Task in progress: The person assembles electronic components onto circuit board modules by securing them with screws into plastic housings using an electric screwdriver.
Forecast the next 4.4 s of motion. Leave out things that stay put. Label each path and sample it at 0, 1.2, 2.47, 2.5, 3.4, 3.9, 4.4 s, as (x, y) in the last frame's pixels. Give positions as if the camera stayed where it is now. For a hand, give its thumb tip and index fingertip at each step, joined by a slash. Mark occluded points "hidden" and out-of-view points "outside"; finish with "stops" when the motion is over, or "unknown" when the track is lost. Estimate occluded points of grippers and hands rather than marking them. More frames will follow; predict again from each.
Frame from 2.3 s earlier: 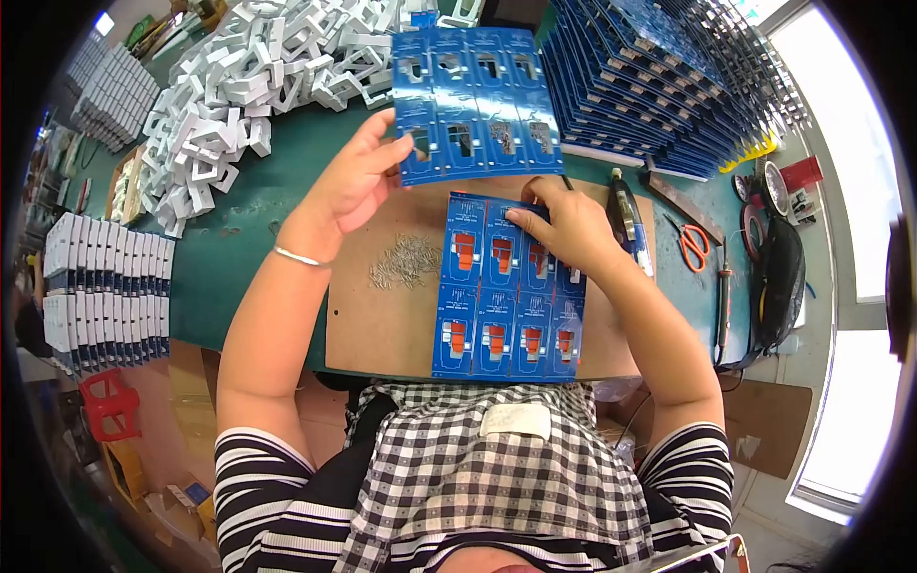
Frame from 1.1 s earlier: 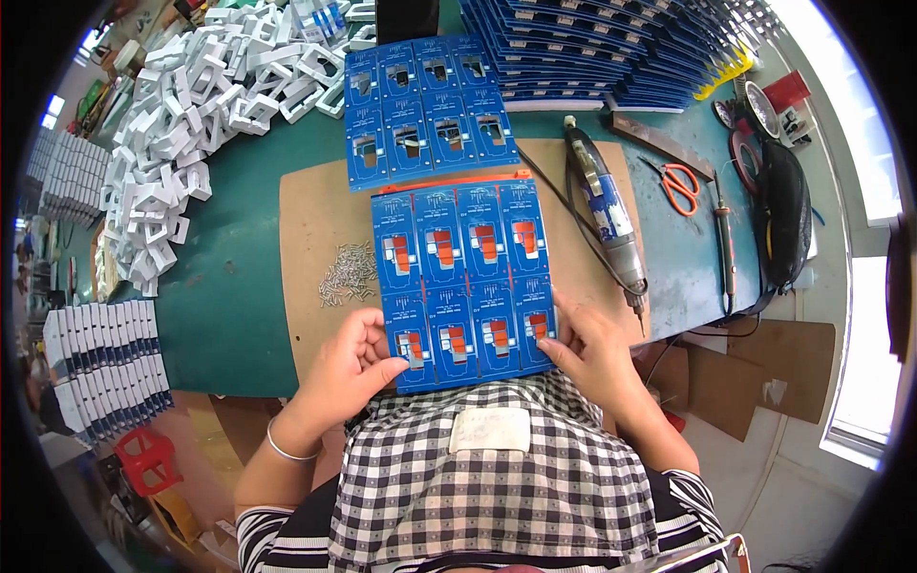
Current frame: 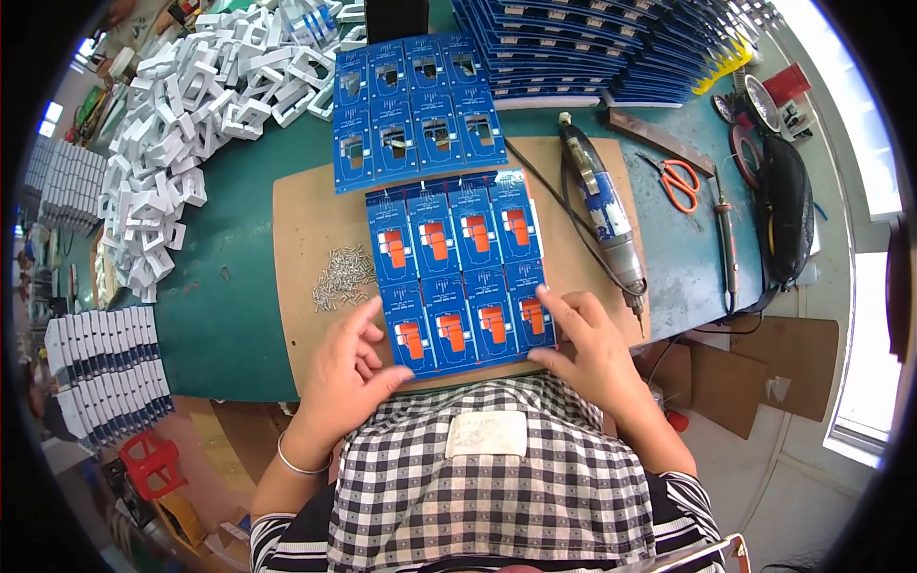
blue and grey electric screwdriver: (605, 212) (605, 212) (770, 223) (785, 233) (805, 302) (722, 234) (770, 267)
left hand: (401, 367)/(370, 297) (423, 380)/(405, 318) (310, 288)/(306, 281) (310, 286)/(306, 279) (442, 305)/(452, 296) (492, 308)/(498, 297) (524, 308)/(526, 300)
right hand: (542, 349)/(548, 281) (541, 366)/(542, 305) (797, 241)/(777, 178) (830, 265)/(812, 182) (831, 318)/(836, 218) (759, 267)/(723, 174) (747, 337)/(740, 216)

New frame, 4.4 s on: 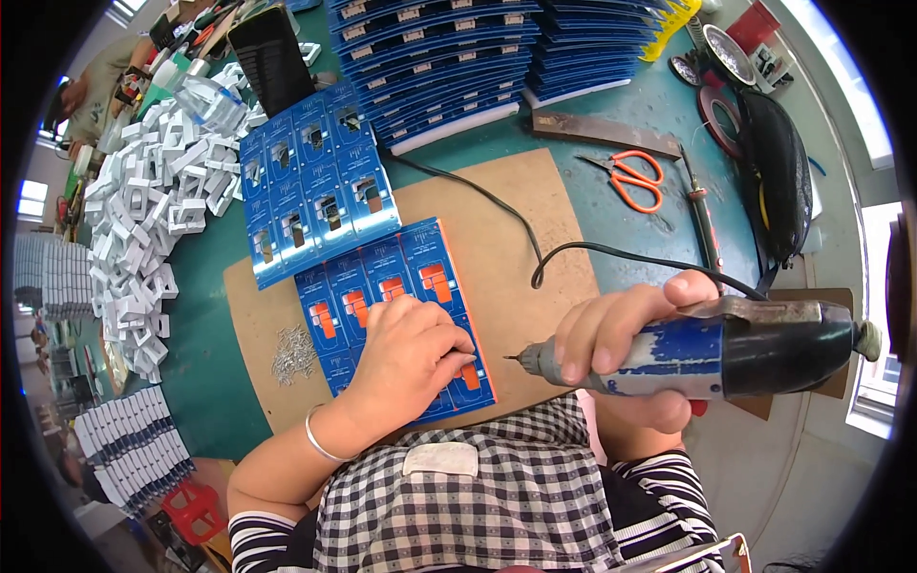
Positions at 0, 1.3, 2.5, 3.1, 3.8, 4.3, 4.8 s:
blue and grey electric screwdriver: (702, 351) (595, 413) (581, 365) (658, 341) (641, 316) (609, 325) (641, 310)
left hand: (464, 359)/(463, 352) (472, 356)/(474, 343) (306, 325)/(306, 322) (280, 335)/(278, 333) (274, 341)/(275, 330) (292, 342)/(286, 342) (395, 377)/(397, 361)
right hand: (674, 426)/(676, 254) (454, 414)/(475, 324) (664, 395)/(642, 208) (661, 386)/(641, 227) (648, 365)/(640, 221) (652, 362)/(639, 218) (644, 372)/(622, 220)

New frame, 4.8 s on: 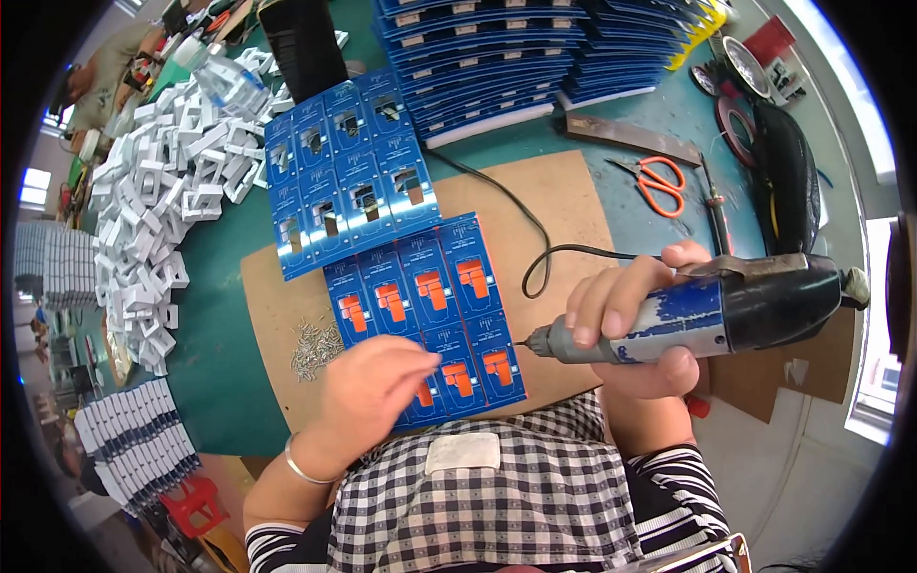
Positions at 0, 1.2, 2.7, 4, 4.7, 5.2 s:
blue and grey electric screwdriver: (705, 312) (707, 347) (587, 300) (495, 404) (405, 441) (359, 463)
left hand: (426, 374)/(430, 358) (466, 366)/(471, 352) (412, 417)/(373, 371) (370, 388)/(370, 381) (385, 388)/(378, 379) (386, 391)/(378, 380)
right hand: (690, 369)/(674, 227) (634, 425)/(657, 262) (503, 379)/(489, 254) (479, 477)/(434, 285) (377, 472)/(324, 330) (344, 487)/(291, 387)

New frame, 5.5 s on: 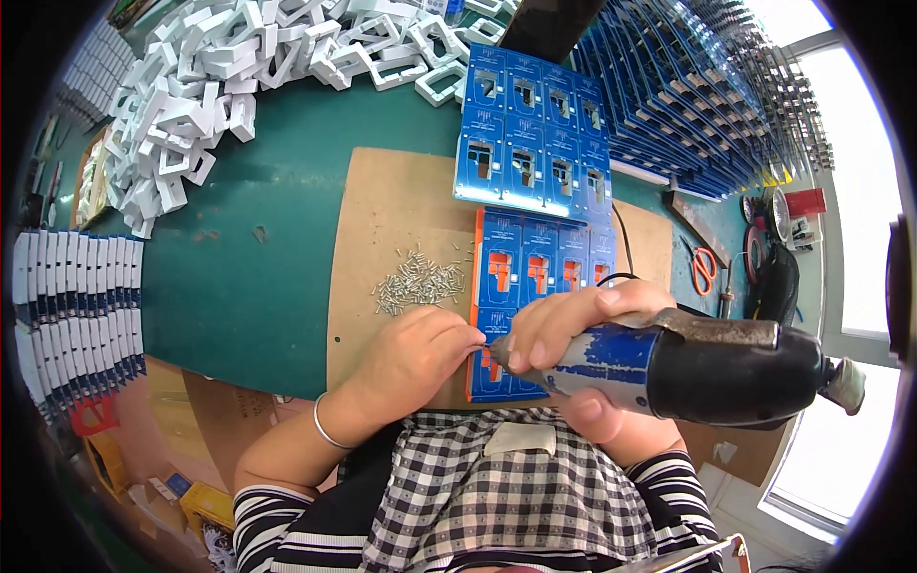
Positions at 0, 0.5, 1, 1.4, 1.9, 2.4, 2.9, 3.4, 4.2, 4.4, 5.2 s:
blue and grey electric screwdriver: (673, 367) (645, 381) (645, 286) (705, 379) (695, 394) (684, 427) (668, 441) (641, 468) (621, 482) (642, 374) (709, 420)
left hand: (470, 352)/(476, 338) (455, 354)/(463, 339) (370, 299)/(373, 292) (417, 356)/(422, 351) (447, 392)/(459, 384) (447, 390)/(458, 382) (460, 395)/(466, 381) (467, 394)/(469, 379) (378, 306)/(376, 305) (372, 325)/(370, 319) (482, 391)/(490, 387)
right hand: (540, 420)/(600, 290) (496, 425)/(541, 314) (634, 306)/(621, 212) (674, 427)/(696, 284) (622, 453)/(666, 328) (604, 487)/(660, 369) (607, 505)/(639, 386) (560, 508)/(604, 406) (506, 505)/(546, 430) (575, 427)/(597, 291) (680, 461)/(709, 355)

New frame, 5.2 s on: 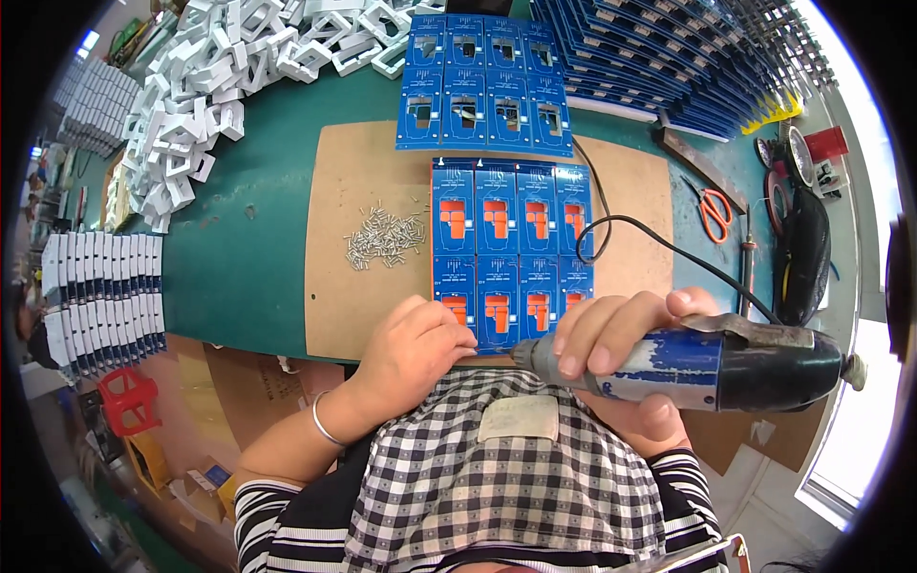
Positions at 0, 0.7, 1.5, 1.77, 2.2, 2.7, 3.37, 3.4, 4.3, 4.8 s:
blue and grey electric screwdriver: (691, 364) (642, 388) (572, 398) (609, 261) (684, 337) (705, 351) (705, 356) (706, 357) (643, 415) (585, 413)
left hand: (462, 348)/(465, 342) (467, 354)/(467, 341) (360, 260)/(354, 236) (362, 259)/(356, 251) (381, 285)/(382, 274) (472, 355)/(473, 344) (465, 353)/(467, 343) (464, 351)/(467, 342) (478, 353)/(480, 338) (455, 335)/(447, 315)
right hand: (651, 421)/(684, 275) (549, 446)/(595, 310) (493, 438)/(526, 319) (627, 288)/(591, 181) (696, 389)/(702, 247) (704, 416)/(716, 271) (658, 422)/(678, 282) (655, 424)/(678, 282) (541, 463)/(599, 341) (498, 447)/(543, 342)

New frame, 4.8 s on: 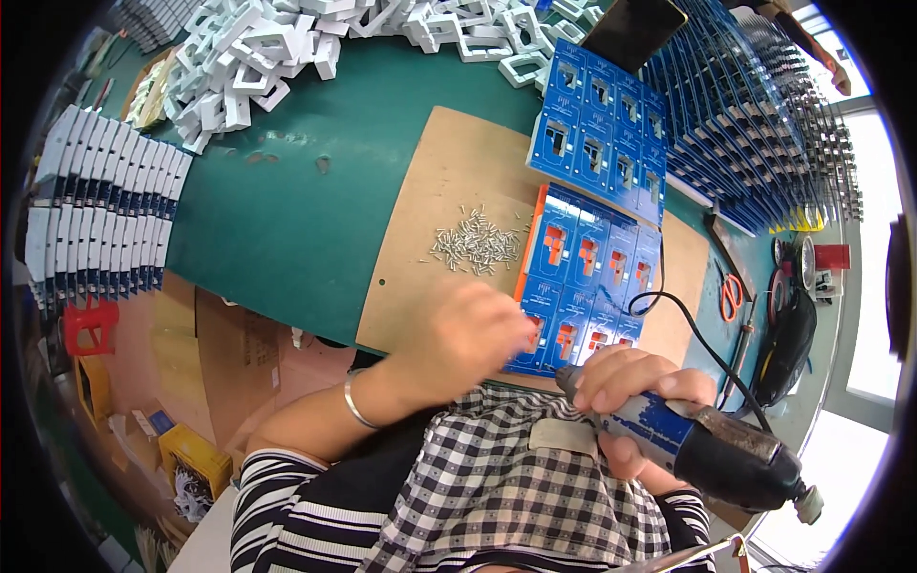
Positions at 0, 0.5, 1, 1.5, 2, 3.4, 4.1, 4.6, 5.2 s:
blue and grey electric screwdriver: (685, 438) (733, 366) (755, 411) (750, 414) (751, 411) (711, 434) (747, 378) (759, 426) (752, 431)
left hand: (517, 355)/(519, 335) (403, 255)/(400, 247) (535, 367)/(549, 362) (537, 373)/(553, 367) (532, 367)/(546, 363) (558, 380)/(563, 364) (441, 205)/(446, 197) (540, 373)/(560, 367) (548, 374)/(560, 365)
right hand: (596, 465)/(666, 383) (732, 393)/(737, 301) (736, 447)/(761, 352) (705, 447)/(748, 366) (719, 449)/(742, 357) (633, 459)/(699, 387) (733, 404)/(749, 308) (736, 469)/(770, 373) (696, 461)/(749, 382)

